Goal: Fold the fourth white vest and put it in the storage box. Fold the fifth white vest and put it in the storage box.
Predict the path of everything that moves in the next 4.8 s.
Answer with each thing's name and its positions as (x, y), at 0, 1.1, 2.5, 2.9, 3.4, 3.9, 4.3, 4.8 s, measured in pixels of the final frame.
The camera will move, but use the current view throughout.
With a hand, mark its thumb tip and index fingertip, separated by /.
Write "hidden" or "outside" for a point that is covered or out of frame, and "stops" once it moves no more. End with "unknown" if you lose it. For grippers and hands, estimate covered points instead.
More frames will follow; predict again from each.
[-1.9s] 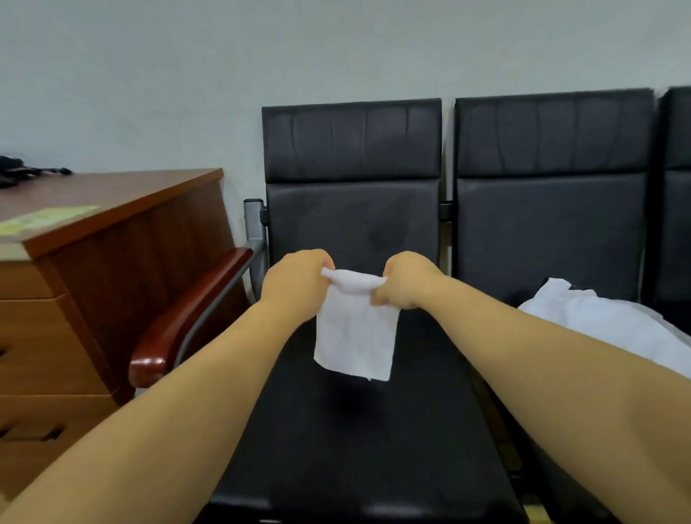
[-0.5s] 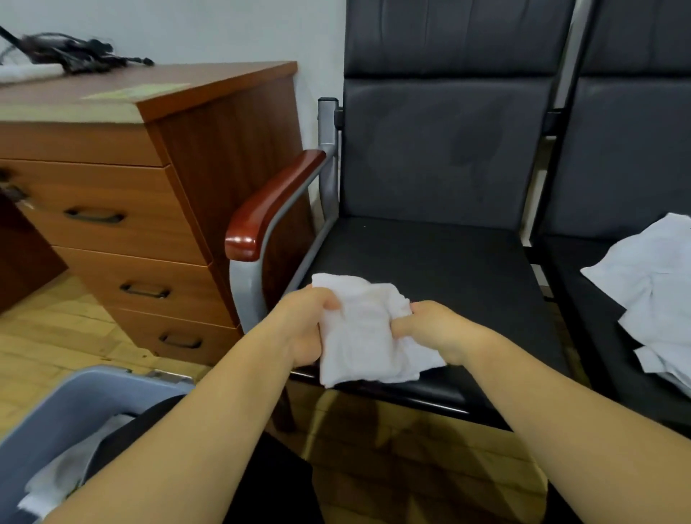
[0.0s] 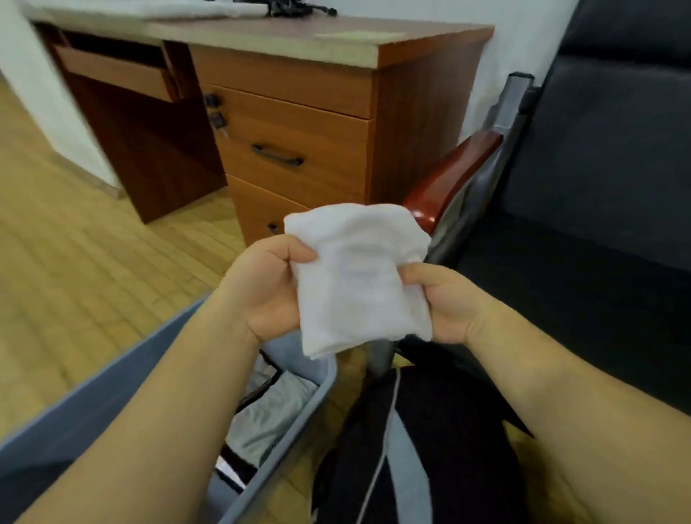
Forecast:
white vest: (358, 279) (253, 353) stops
white vest: outside outside outside outside outside outside outside (635, 368)
left hand: (320, 263)/(344, 232) (234, 331)/(223, 311) outside outside outside outside (657, 249)/(666, 242) (559, 331)/(549, 318)
right hand: (384, 281)/(366, 271) (267, 342)/(268, 307) outside outside outside outside outside (668, 425)/(686, 396)

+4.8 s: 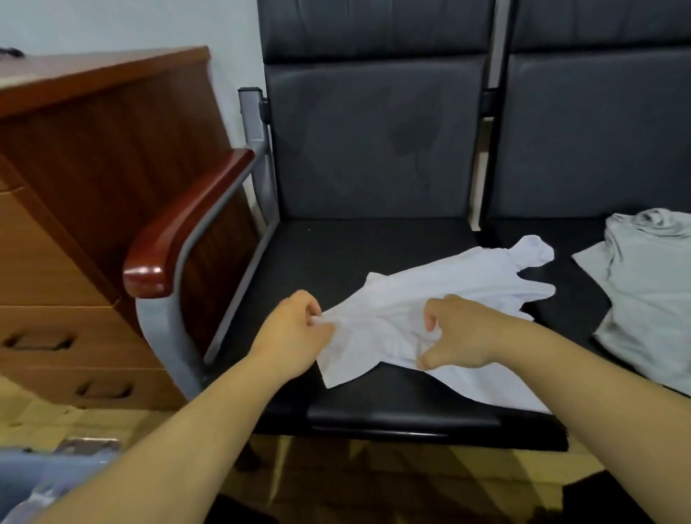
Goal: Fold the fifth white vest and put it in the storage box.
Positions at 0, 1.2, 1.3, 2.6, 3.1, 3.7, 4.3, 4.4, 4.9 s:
white vest: (426, 308) (439, 310) (438, 318) (388, 287) (404, 232) (413, 229) (378, 109) (369, 79) (380, 279)
left hand: (331, 324)/(318, 317) (324, 285)/(331, 294) (362, 285)/(357, 298) (338, 72)/(302, 83) outside (299, 64)/(293, 55) outside outside (327, 340)/(308, 323)
right hand: (420, 367)/(429, 332) (448, 291)/(454, 313) (445, 290)/(446, 311) (567, 42)/(537, 61) (566, 128)/(579, 117) (529, 153)/(519, 147) (458, 2)/(479, 2) outside (438, 330)/(446, 321)

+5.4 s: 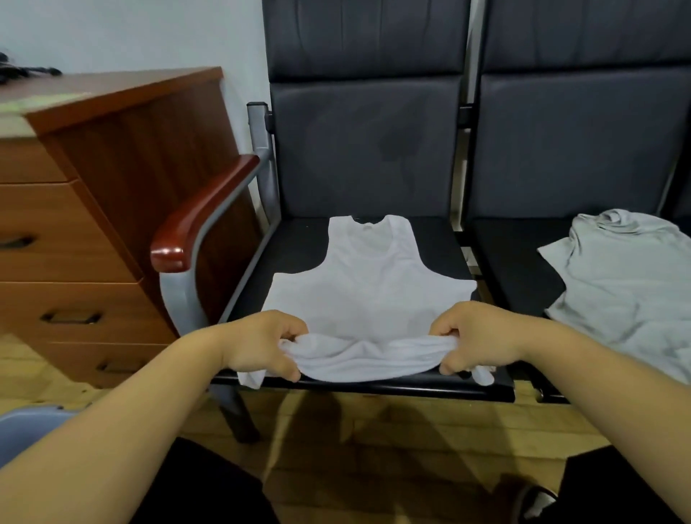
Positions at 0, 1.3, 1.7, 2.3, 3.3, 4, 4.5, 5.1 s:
white vest: (369, 303) (374, 327) (372, 309) (367, 265) (387, 332) (383, 330) (373, 313) (376, 314)
left hand: (298, 376)/(286, 355) (335, 223)/(333, 212) (335, 205)/(332, 209) (324, 159)/(322, 161) (359, 312)/(350, 296) (346, 257)/(341, 257) (323, 241)/(320, 243) (307, 230)/(302, 233)
right hand: (443, 371)/(448, 361) (392, 233)/(400, 211) (395, 211)/(397, 210) (400, 156)/(403, 157) (446, 299)/(462, 307) (402, 260)/(405, 255) (404, 244)/(414, 245) (417, 232)/(427, 232)

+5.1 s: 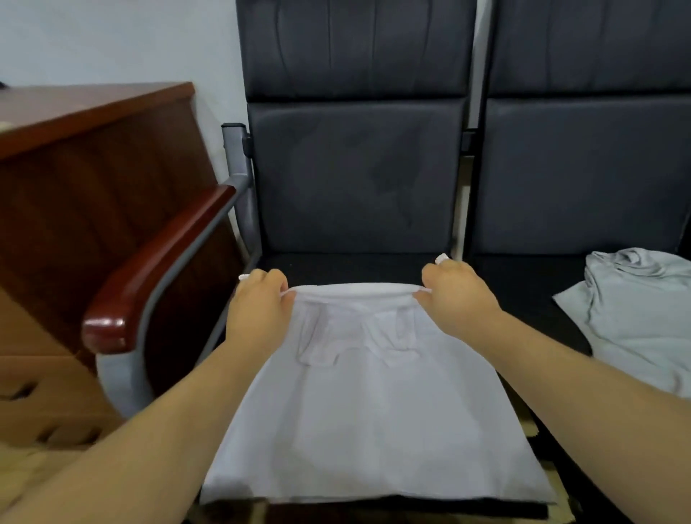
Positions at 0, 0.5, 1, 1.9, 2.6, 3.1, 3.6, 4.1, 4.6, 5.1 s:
white vest: (373, 394) (375, 410) (379, 406) (361, 347) (364, 387) (357, 378) (392, 373) (396, 391) (398, 417) (402, 417)
left hand: (288, 286)/(282, 290) (283, 383)/(280, 384) (291, 328)/(299, 312) (249, 299)/(250, 306) (262, 422)/(259, 424) (342, 381)/(324, 355) (356, 340)/(360, 328) (360, 445)/(351, 453) (348, 441)/(360, 438) (339, 340)/(367, 347)
right hand: (419, 287)/(431, 287) (447, 379)/(462, 376) (422, 322)/(425, 299) (438, 286)/(449, 292) (474, 411)/(474, 411) (436, 363)/(422, 343) (417, 390)/(405, 397) (409, 477)/(398, 434) (423, 483)/(412, 498) (429, 369)/(421, 359)

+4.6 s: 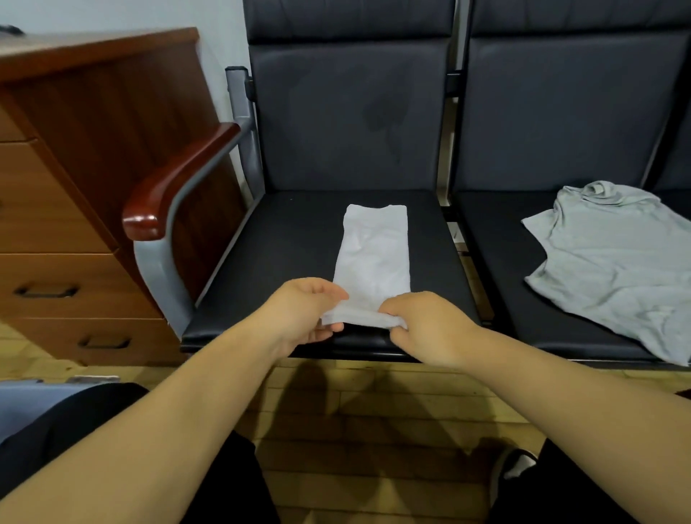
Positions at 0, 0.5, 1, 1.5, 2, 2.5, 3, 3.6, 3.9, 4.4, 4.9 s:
white vest: (373, 268) (375, 263) (376, 255) (377, 264) (218, 252) outside outside outside (16, 478) outside hidden
left hand: (335, 296)/(345, 295) (329, 219)/(352, 230) (347, 205)/(345, 205) (355, 272)/(349, 273) (180, 242)/(171, 244) outside outside (17, 487)/outside (21, 490)/(4, 475) (39, 445)/(34, 429) (239, 289)/(233, 257)
right hand: (393, 328)/(384, 336) (402, 250)/(396, 243) (400, 226)/(407, 220) (383, 254)/(396, 249) (260, 223)/(257, 209) (24, 389)/(24, 373) (49, 432)/(53, 422) (54, 463)/(53, 462) (62, 470)/(58, 458) (73, 399)/(83, 400) (283, 287)/(284, 269)

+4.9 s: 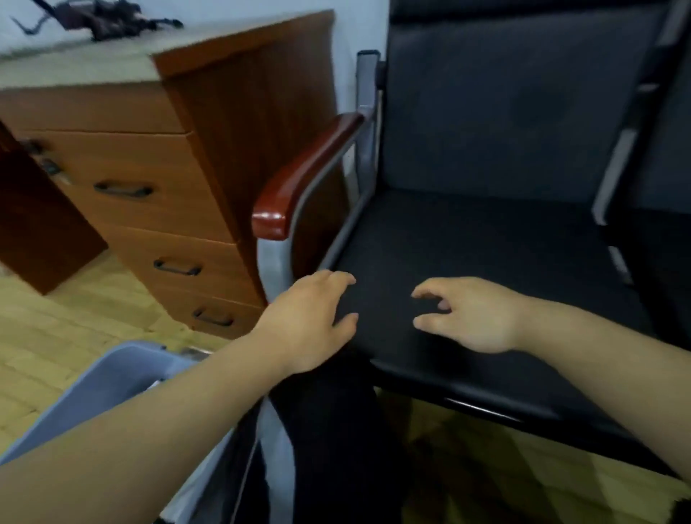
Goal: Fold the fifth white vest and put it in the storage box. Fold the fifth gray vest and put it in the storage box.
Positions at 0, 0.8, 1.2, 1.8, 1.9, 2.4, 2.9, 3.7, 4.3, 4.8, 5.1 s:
left hand: (358, 311)/(353, 271) outside outside (617, 269)/(636, 275) (614, 273)/(637, 278) (613, 262)/(635, 256) (541, 150)/(582, 145) outside outside outside outside
right hand: (409, 318)/(406, 292) outside outside (688, 431)/outside outside (680, 395)/(688, 396) outside outside outside outside outside

